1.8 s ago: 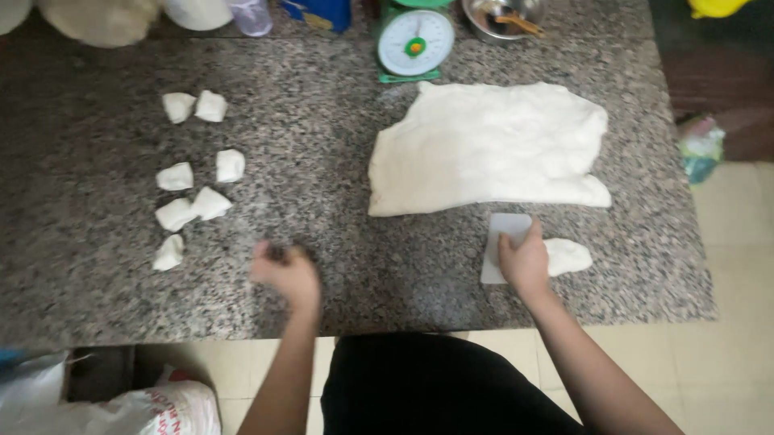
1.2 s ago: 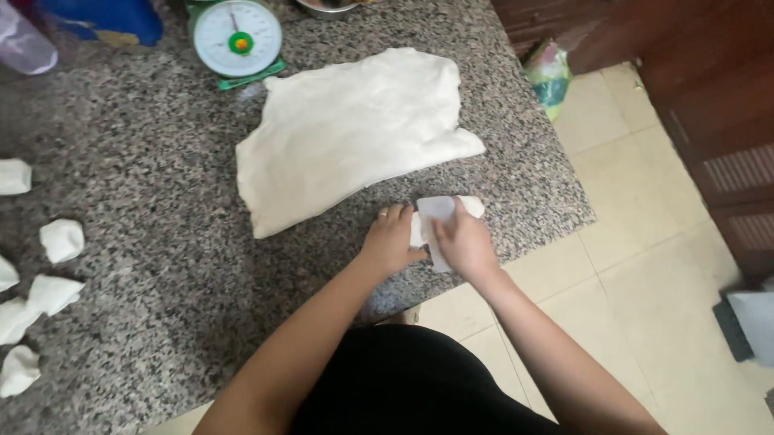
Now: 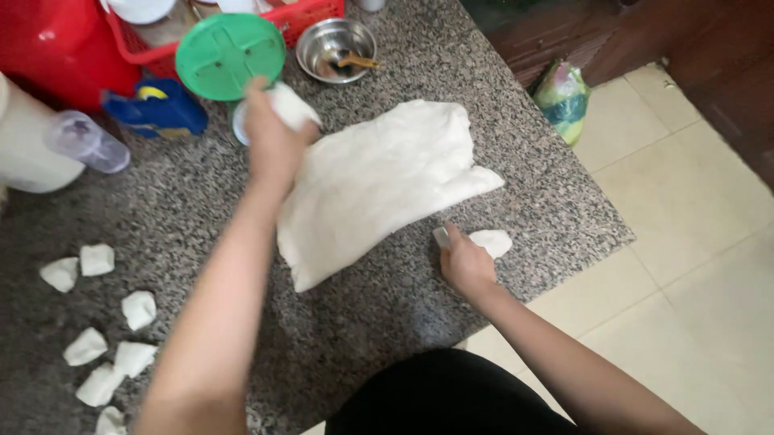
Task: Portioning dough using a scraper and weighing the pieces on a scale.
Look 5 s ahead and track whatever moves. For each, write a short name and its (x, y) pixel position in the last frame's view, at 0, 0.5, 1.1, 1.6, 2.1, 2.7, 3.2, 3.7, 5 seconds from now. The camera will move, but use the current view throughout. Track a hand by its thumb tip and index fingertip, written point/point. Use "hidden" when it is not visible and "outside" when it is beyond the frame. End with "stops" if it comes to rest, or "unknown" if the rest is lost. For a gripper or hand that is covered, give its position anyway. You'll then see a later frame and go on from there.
white plastic dough scraper: (443, 239) (444, 241) (443, 239) (440, 245) (437, 285) (432, 274) (442, 284) (470, 266) (464, 238)
chunky white dough piece: (291, 106) (230, 89) (235, 88) (409, 279) (411, 287) (393, 293) (147, 397) stops
left hand: (312, 131)/(265, 78) (240, 89)/(189, 61) (246, 96)/(202, 63) (421, 277)/(398, 269) (421, 281)/(401, 279) (403, 299)/(385, 288) (136, 397)/(124, 417) (368, 317)/(361, 293) (468, 280)/(455, 244)
right hand: (448, 250)/(452, 223) (449, 252)/(453, 226) (450, 251)/(453, 226) (442, 257)/(447, 237) (433, 282)/(443, 260) (429, 276)/(439, 258) (433, 280)/(443, 258) (461, 262)/(478, 243) (464, 248)/(466, 230)

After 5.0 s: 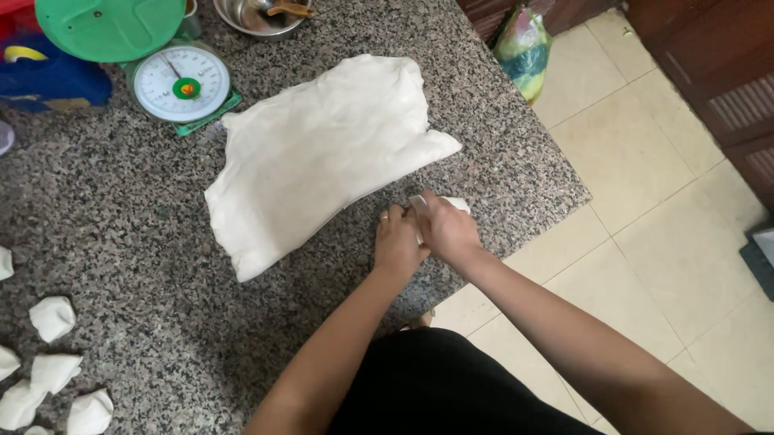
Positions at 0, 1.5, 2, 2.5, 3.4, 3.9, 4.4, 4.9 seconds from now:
white plastic dough scraper: (420, 208) (428, 202) (423, 204) (415, 208) (364, 234) (407, 225) (397, 221) (393, 222)
square white dough piece: hidden (133, 50) (202, 96) (358, 253) (357, 252) (162, 104) (128, 40) (135, 42)
left hand: (427, 250)/(412, 214) (162, 53)/(67, 19) (233, 110)/(191, 85) (361, 260)/(345, 255) (365, 264)/(354, 249) (165, 115)/(112, 71) (111, 43)/(53, 8) (110, 35)/(74, 15)
right hand: (421, 219)/(421, 199) (430, 219)/(436, 198) (427, 220)/(433, 201) (418, 222)/(423, 201) (369, 245)/(373, 216) (406, 221)/(416, 196) (401, 230)/(408, 204) (400, 234)/(403, 202)

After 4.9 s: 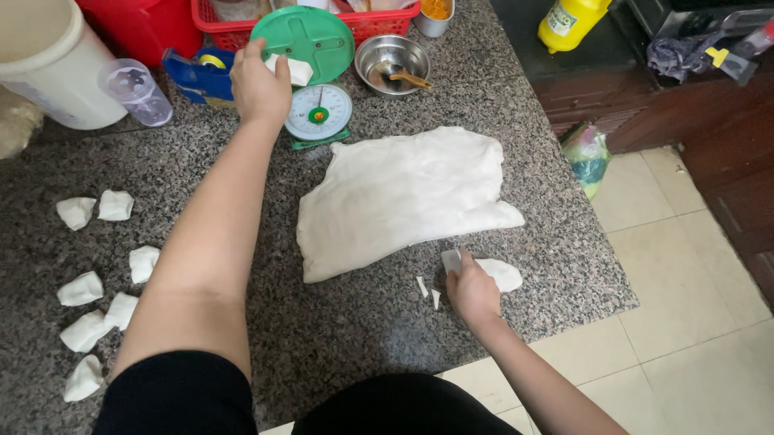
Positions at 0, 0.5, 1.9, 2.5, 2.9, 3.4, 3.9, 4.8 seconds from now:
white plastic dough scraper: (452, 263) (452, 263) (504, 295) (574, 329) (585, 340) (552, 328) (470, 280) (455, 265)
square white dough piece: (291, 70) (285, 68) (179, 167) stops
rounded dough end piece: (501, 274) (501, 274) hidden (491, 266) (491, 259) (454, 285) (441, 284) hidden
left hand: (280, 61)/(260, 43) (298, 77)/(267, 48) (422, 300)/(420, 282) (478, 260)/(485, 246) (515, 282)/(490, 248) (477, 293)/(452, 258) (456, 303)/(445, 264) (453, 309)/(444, 284)
right hand: (457, 276)/(465, 248) (455, 277)/(463, 250) (498, 289)/(521, 280) (571, 315)/(589, 313) (581, 329)/(598, 325) (546, 317)/(559, 310) (468, 286)/(480, 270) (455, 278)/(455, 257)

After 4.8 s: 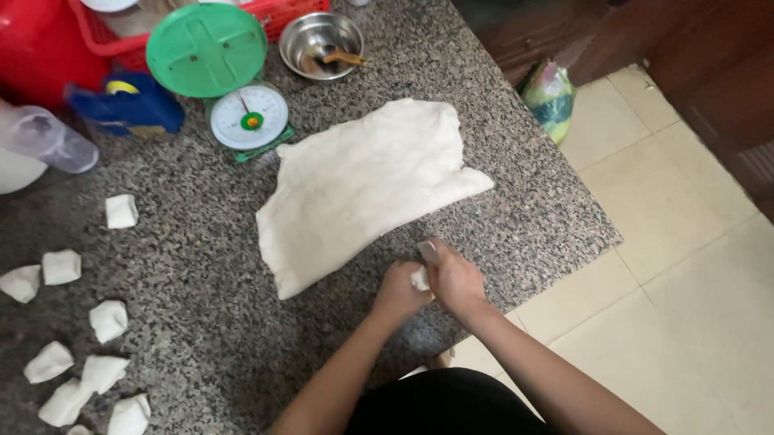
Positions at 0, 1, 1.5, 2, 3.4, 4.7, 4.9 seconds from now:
white plastic dough scraper: (428, 254) (432, 247) (431, 247) (433, 251) (460, 257) (451, 238) (453, 240)
oblong white dough piece: (420, 279) (217, 74) (220, 73) (178, 179) (166, 257) stops
left hand: (434, 297)/(422, 273) (224, 81)/(180, 47) (230, 77)/(187, 47) (198, 163)/(140, 172) (453, 288)/(443, 255) (222, 88)/(152, 38) (227, 91)/(154, 46)
right hand: (430, 267)/(428, 245) (439, 261)/(443, 236) (442, 261)/(443, 238) (433, 265)/(441, 242) (460, 265)/(469, 243) (459, 253)/(462, 225) (460, 254)/(462, 228)

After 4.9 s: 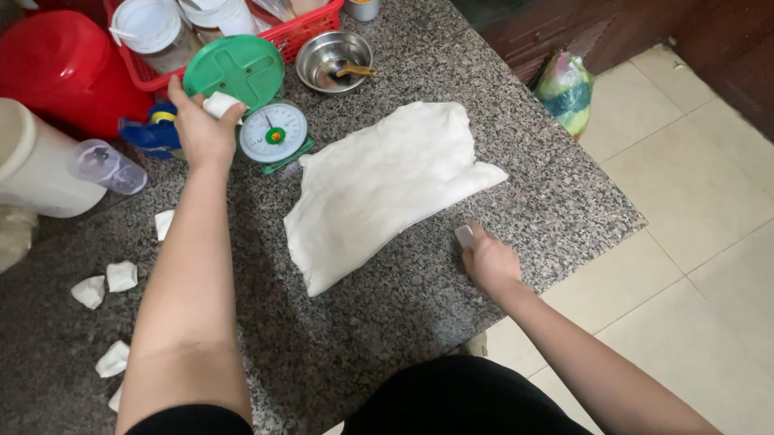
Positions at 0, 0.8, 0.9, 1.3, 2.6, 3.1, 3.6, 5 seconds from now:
white plastic dough scraper: (464, 237) (466, 236) (466, 236) (467, 240) (534, 263) (532, 263) (526, 260) (310, 277)
rectangular white dough piece: (223, 105) (232, 105) (233, 105) (179, 182) (221, 317) stops
rounded dough end piece: hidden hidden hidden hidden (491, 256) (458, 260) (404, 293) (312, 326)
left hand: (240, 113)/(173, 79) (239, 93)/(191, 78) (247, 107)/(201, 83) (199, 175)/(150, 173) (495, 269)/(488, 255) (463, 264)/(455, 257) (415, 290)/(400, 289) (336, 278)/(314, 282)
right hand: (473, 250)/(473, 225) (476, 250)/(476, 226) (475, 251)/(476, 227) (474, 252)/(474, 228) (531, 256)/(546, 246) (531, 256)/(546, 243) (523, 256)/(528, 238) (318, 272)/(306, 270)

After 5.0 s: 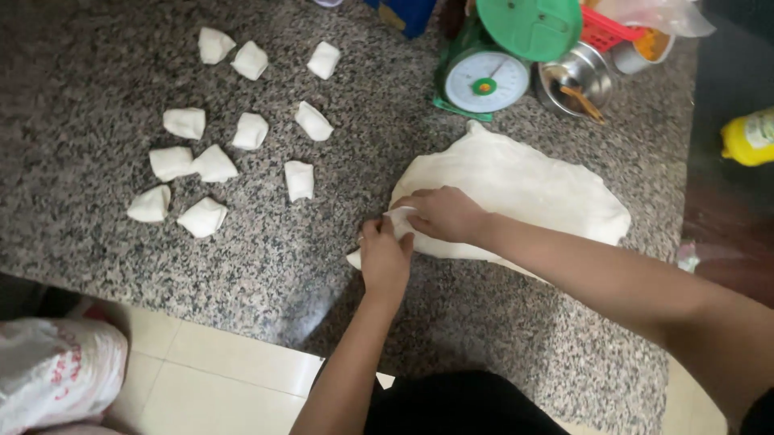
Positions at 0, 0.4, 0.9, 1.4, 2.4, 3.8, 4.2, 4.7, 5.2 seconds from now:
white plastic dough scraper: (402, 217) (394, 222) (405, 215) (478, 224) (451, 247) (509, 230) (501, 233) (628, 237) (575, 245)
long dough strip: hidden hidden (452, 237) (500, 250) (471, 262) (485, 248) (477, 252) (514, 256) (498, 250)
left hand: (412, 237)/(389, 221) (414, 244)/(391, 224) (413, 262)/(387, 243) (468, 264)/(476, 235) (456, 295)/(464, 261) (519, 276)/(525, 251) (513, 287)/(523, 261) (546, 292)/(564, 257) (564, 287)/(583, 259)
right hand: (414, 221)/(401, 208) (407, 228)/(389, 216) (416, 222)/(392, 215) (491, 230)/(473, 220) (463, 252)/(442, 245) (520, 235)/(503, 225) (511, 237)/(499, 231) (633, 244)/(613, 230) (586, 247)/(565, 241)

